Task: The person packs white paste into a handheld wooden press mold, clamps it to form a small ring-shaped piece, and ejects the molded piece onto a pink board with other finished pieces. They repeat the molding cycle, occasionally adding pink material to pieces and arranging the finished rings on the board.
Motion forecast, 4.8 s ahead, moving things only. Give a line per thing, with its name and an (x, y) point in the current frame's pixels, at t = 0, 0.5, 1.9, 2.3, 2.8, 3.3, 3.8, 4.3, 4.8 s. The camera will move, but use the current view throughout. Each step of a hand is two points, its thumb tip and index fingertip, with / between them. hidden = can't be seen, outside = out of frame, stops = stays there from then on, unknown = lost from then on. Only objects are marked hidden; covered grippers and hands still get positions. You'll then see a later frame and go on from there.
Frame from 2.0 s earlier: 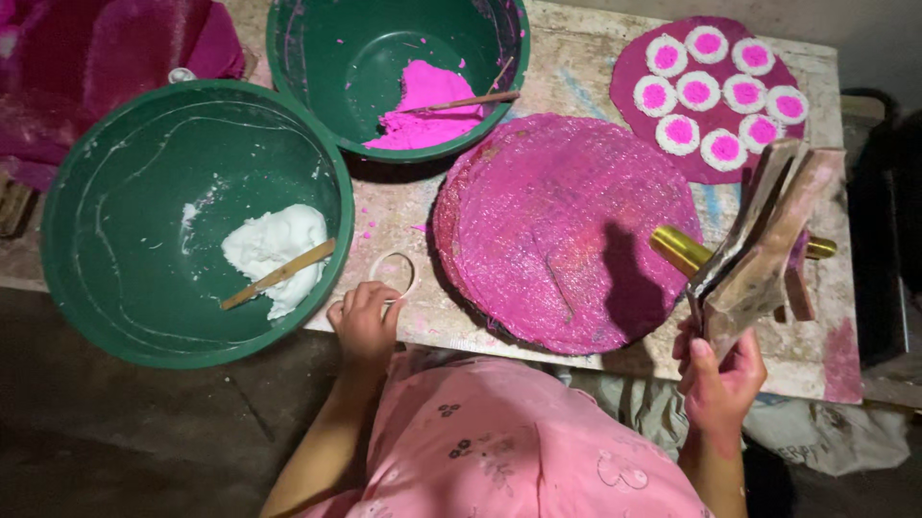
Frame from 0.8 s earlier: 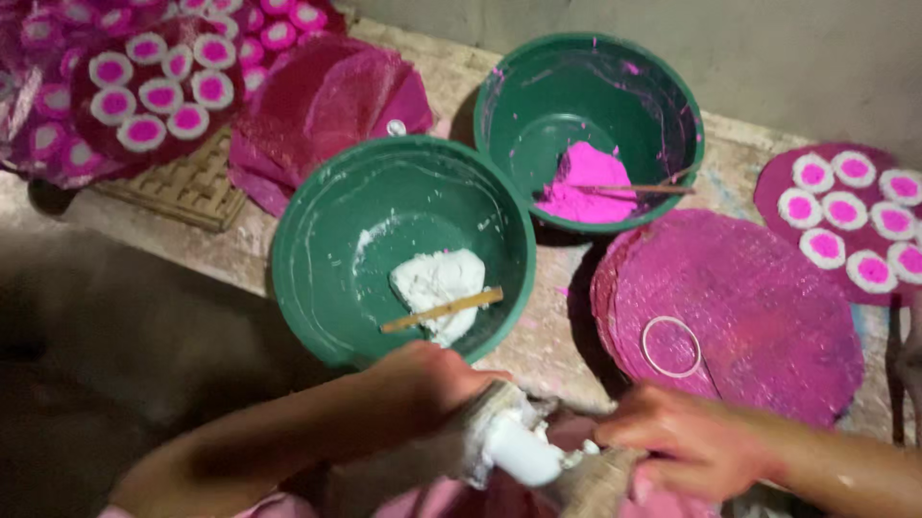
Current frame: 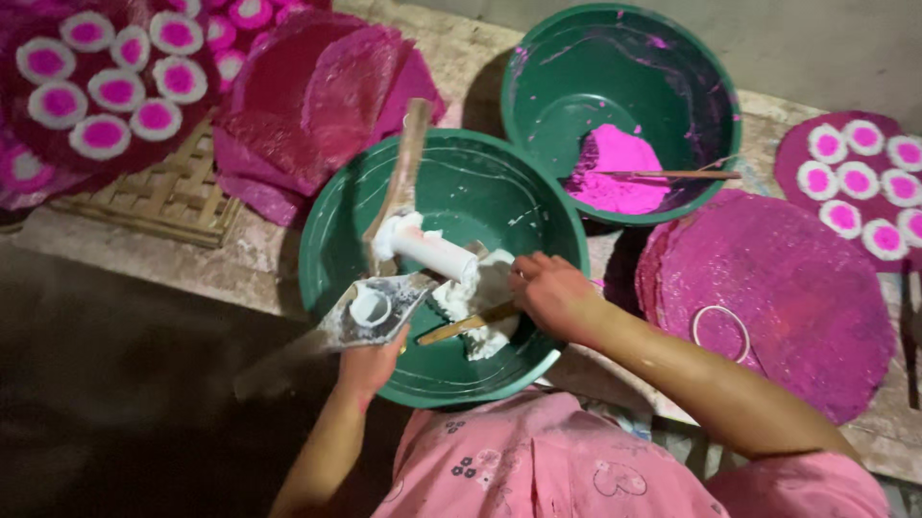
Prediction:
wooden press mold with brass nozzle: (386, 281) (363, 328) (391, 281) (445, 267) (419, 265) (420, 262) (447, 274) (440, 261) (411, 228)
flat wooden spatula: (468, 322) (512, 267) (529, 327) (486, 279) (468, 289) (478, 285) (461, 300) (444, 261) (429, 225)
left hand: (405, 324)/(397, 294) (409, 328)/(382, 299) (411, 284)/(376, 251) (469, 290)/(457, 247) (444, 297)/(435, 263) (442, 285)/(427, 242) (462, 299)/(450, 244) (468, 294)/(446, 222) (430, 245)/(386, 196)
right hand: (525, 304)/(513, 287) (544, 281)/(531, 275) (582, 326)/(555, 317) (531, 295)/(516, 283) (560, 281)/(537, 268) (537, 298)/(507, 278) (488, 314)/(473, 298) (503, 296)/(490, 273) (493, 283)/(464, 231)

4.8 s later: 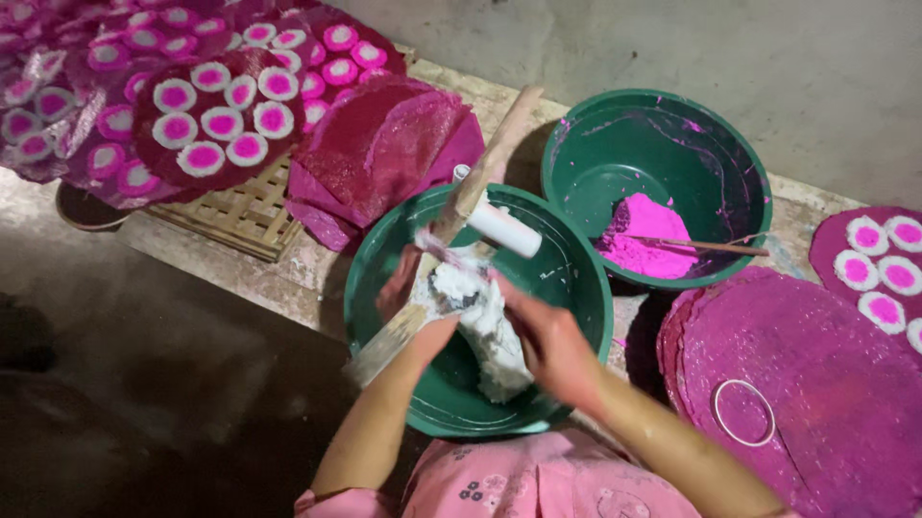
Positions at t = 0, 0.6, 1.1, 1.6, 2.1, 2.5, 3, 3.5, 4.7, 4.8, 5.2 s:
wooden press mold with brass nozzle: (447, 266) (430, 234) (564, 325) (553, 411) (554, 370) (638, 367) (873, 459) (839, 435) (754, 386) (744, 394) (889, 480)
flat wooden spatula: (464, 265) (485, 321) (518, 330) (567, 344) stops
left hand: (462, 285)/(429, 235) (441, 249)/(413, 217) (532, 393)/(559, 337) (532, 430)/(543, 373) (545, 398)/(564, 376) (610, 394)/(624, 340) (783, 343)/(883, 309) (731, 330)/(751, 308) (661, 275)/(678, 284) (654, 276)/(670, 289) (712, 420)/(704, 344)
right hand: (517, 325)/(495, 273) (535, 352)/(513, 316) (650, 291)/(592, 233) (624, 444)/(598, 429) (610, 409)/(631, 314) (749, 508)/(642, 442) outside/(843, 502) outside/(851, 495) (810, 434)/(804, 474) (798, 439)/(786, 482) outside

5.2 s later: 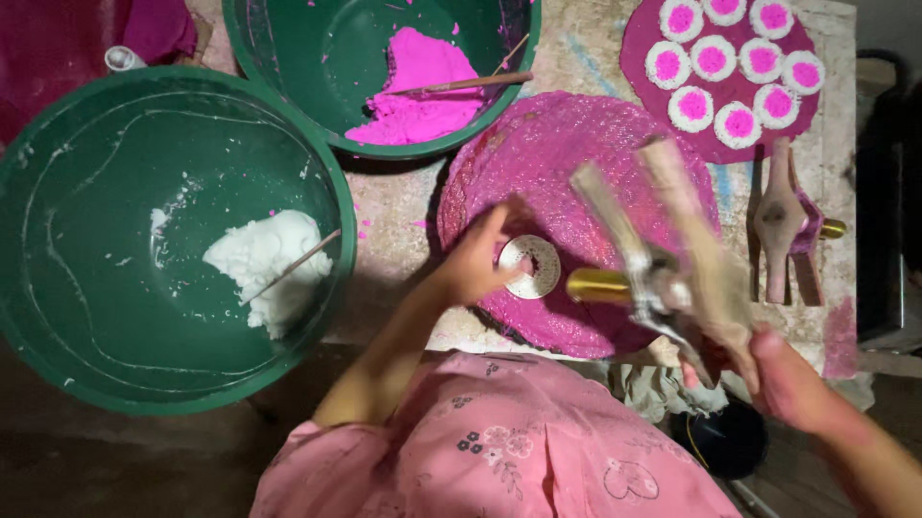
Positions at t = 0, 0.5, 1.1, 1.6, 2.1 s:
wooden press mold with brass nozzle: (677, 285) (782, 320) (751, 308) (595, 281) (545, 225)
thin plastic ring: (529, 266) (524, 207) (517, 221) (521, 253) (521, 253)
left hand: (532, 273)/(521, 195) (511, 240)/(494, 160) (502, 253)/(508, 241) (492, 182)/(542, 154) (410, 125)/(443, 143)
right hand: (761, 330)/(676, 333) (830, 401)/(704, 339) (790, 387)/(668, 336) (661, 304)/(603, 325) (591, 240)/(601, 289)

